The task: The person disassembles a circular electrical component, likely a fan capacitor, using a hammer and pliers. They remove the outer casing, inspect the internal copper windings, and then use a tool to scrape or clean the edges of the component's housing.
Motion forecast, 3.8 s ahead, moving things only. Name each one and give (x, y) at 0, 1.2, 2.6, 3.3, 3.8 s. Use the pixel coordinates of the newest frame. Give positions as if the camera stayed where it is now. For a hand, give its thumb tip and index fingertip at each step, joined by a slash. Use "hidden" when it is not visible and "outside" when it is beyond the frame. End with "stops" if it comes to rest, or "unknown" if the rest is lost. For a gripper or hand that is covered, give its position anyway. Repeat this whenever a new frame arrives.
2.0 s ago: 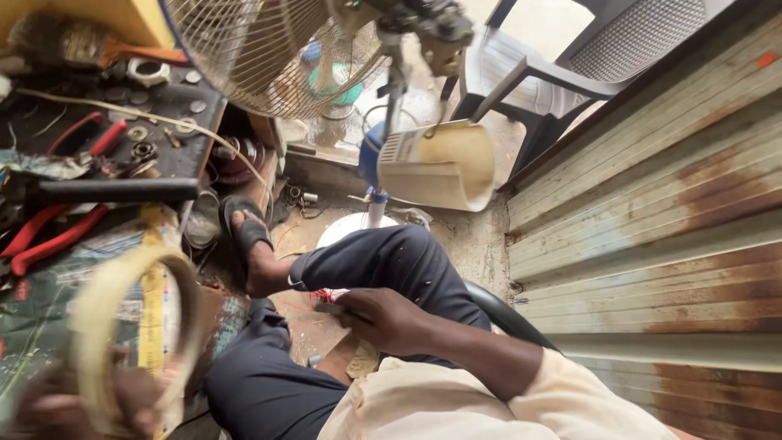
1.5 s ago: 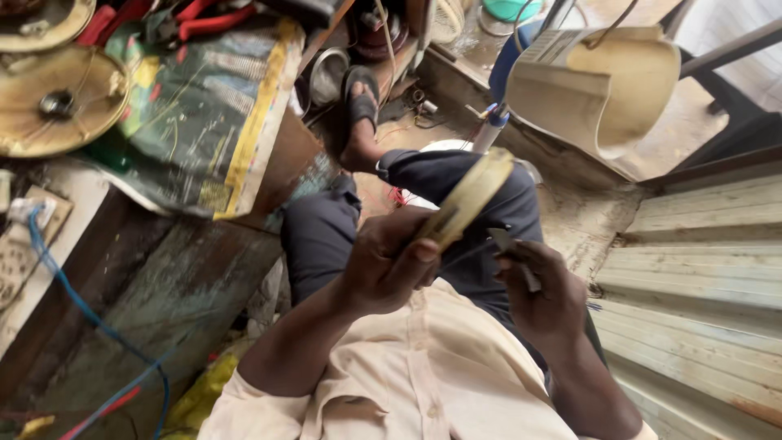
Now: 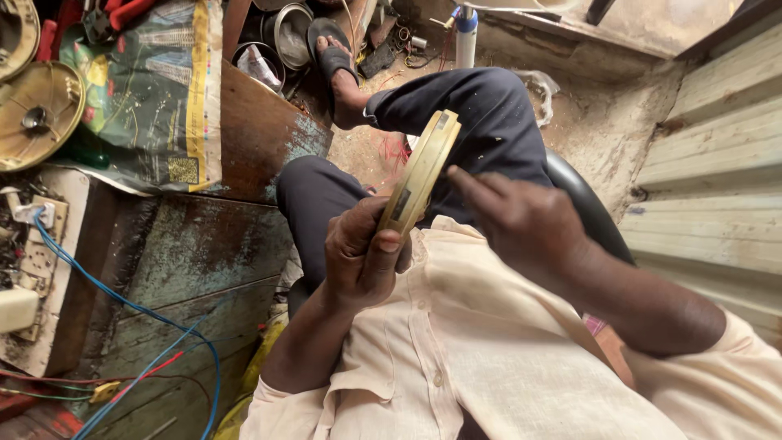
cream circular housing ring: (419, 177) (435, 212) (424, 213) (429, 212) (433, 215)
left hand: (391, 230)/(411, 198) (414, 271)/(432, 242) (406, 278)/(415, 242) (410, 278)/(421, 243) (414, 278)/(425, 248)
right hand: (471, 211)/(449, 180) (477, 244)/(451, 217) (461, 257)/(435, 227) (464, 260)/(439, 226) (470, 260)/(441, 228)

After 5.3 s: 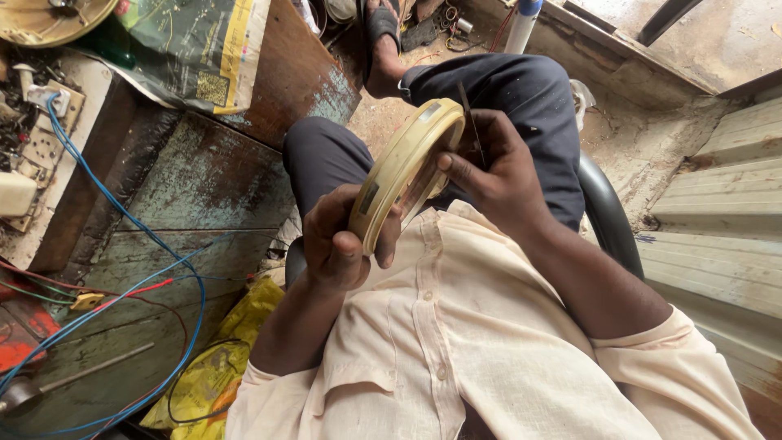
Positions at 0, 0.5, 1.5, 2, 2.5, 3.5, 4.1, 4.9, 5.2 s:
cream circular housing ring: (407, 175) (421, 185) (402, 171) (403, 160) (405, 164) stops
thin flat metal blade: (470, 122) (500, 105) (435, 178) (435, 170) (428, 204) (438, 170) (439, 168) hidden hidden
left hand: (342, 245)/(388, 207) (375, 185)/(408, 180) (387, 176)/(410, 166) (386, 174)/(407, 169) (388, 175)/(408, 168) (393, 176)/(411, 169) stops
right hand: (444, 161)/(452, 130) (458, 148)/(482, 108) (449, 189)/(455, 188) (445, 190)/(453, 189) (445, 201)/(450, 197) (451, 187)/(459, 186) (453, 187)/(454, 177) (450, 193)/(453, 187) (448, 193)/(452, 186)

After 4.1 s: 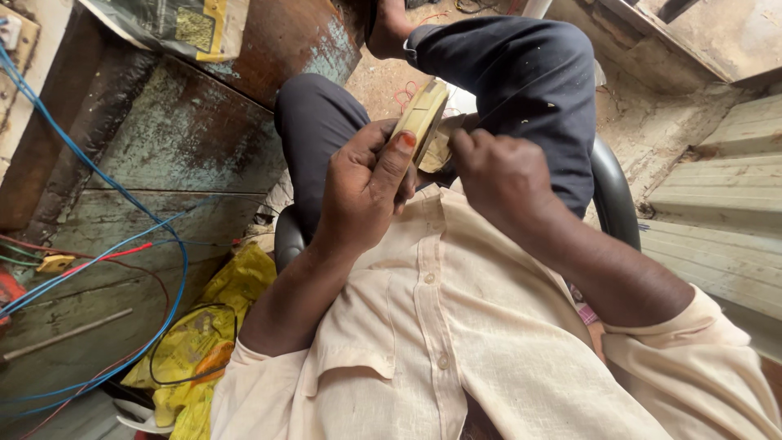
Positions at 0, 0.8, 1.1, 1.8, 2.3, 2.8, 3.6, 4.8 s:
cream circular housing ring: (418, 127) (415, 136) (415, 133) (381, 119) (328, 116) (338, 120) outside outside
thin flat metal blade: (445, 134) hidden hidden (468, 156) (468, 165) (468, 163) (456, 119) outside
left hand: (404, 141)/(422, 135) (404, 142)/(420, 139) (405, 142)/(423, 135) (374, 116)/(391, 117) (311, 97)/(330, 98) (317, 103)/(338, 98) outside outside
right hand: (458, 157)/(459, 146) (454, 164)/(457, 157) (452, 163)/(457, 156) (482, 175)/(472, 145) (489, 179)/(479, 160) (473, 168)/(492, 166) (460, 121)/(470, 110) outside

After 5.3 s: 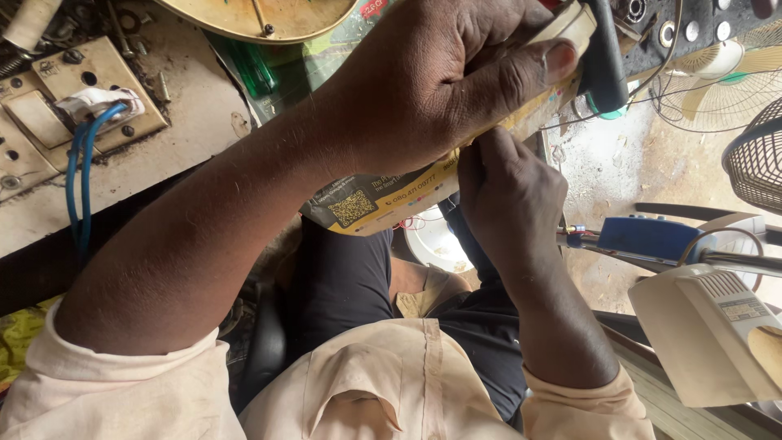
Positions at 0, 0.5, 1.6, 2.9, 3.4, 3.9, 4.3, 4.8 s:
cream circular housing ring: (532, 67) (543, 64) (552, 68) hidden hidden hidden (567, 86) (557, 94)
thin flat metal blade: hidden hidden hidden (491, 152) (465, 146) (480, 135) hidden hidden
left hand: (542, 65)/(542, 76) (549, 65)/(507, 87) (530, 68)/(554, 49) (520, 67)/(554, 44) (511, 79)/(537, 40) unknown
right hand: (460, 146)/(472, 150) (462, 144)/(474, 143) (459, 141)/(469, 133) (490, 183)/(490, 161) (476, 164)/(478, 132) (485, 160)/(477, 121) (483, 159)/(483, 123) (474, 167)/(473, 129)

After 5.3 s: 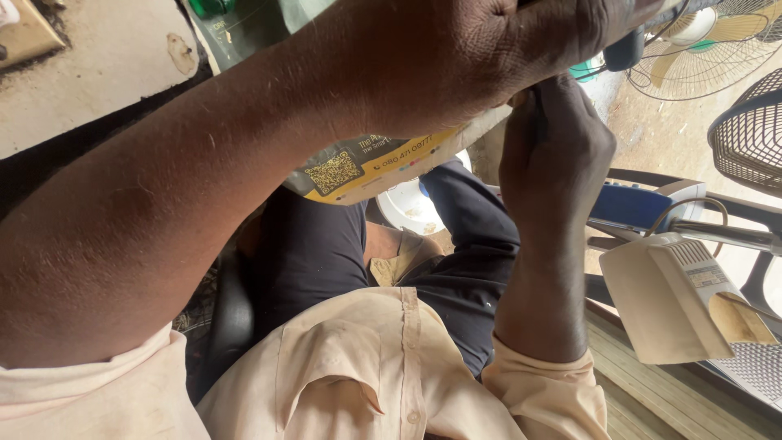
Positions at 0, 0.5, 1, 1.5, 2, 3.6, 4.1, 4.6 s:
left hand: (561, 35)/(595, 4) (615, 27)/outside unknown
right hand: (519, 96)/(511, 81) (469, 132)/(467, 77) (462, 131)/(461, 89) (491, 127)/(493, 90) (493, 110)/(490, 93) (487, 114)/(486, 70) (481, 109)/(474, 94) (450, 126)/(449, 85)

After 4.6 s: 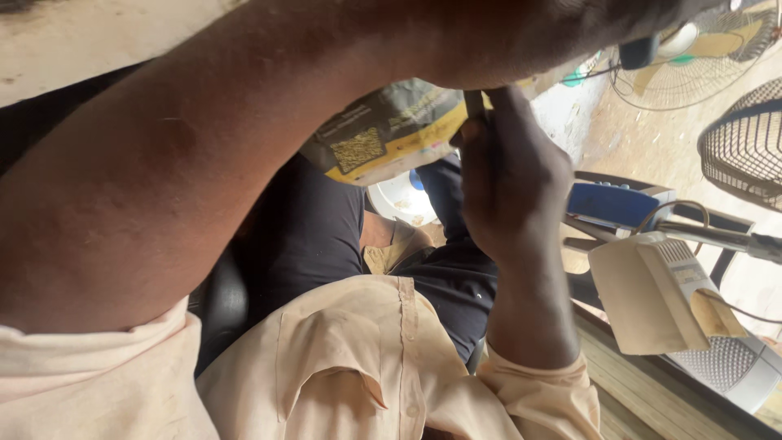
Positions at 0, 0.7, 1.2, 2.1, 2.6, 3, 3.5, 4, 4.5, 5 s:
cream circular housing ring: hidden outside outside (639, 28) (656, 23) (651, 8) (700, 4) outside outside outside
thin flat metal blade: (475, 105) (510, 42) (506, 44) (498, 65) (553, 55) (539, 61) (564, 45) (589, 1) hidden hidden
left hand: (763, 38)/(689, 11) outside outside outside (688, 3)/(681, 11) outside outside outside outside outside
right hand: (494, 123)/(499, 83) (516, 91)/(521, 31) (519, 100)/(530, 34) (492, 138)/(521, 61) (531, 104)/(549, 40) (517, 101)/(532, 42) (539, 97)/(571, 30) (551, 46)/(588, 4) (510, 9)/outside (513, 7)/outside

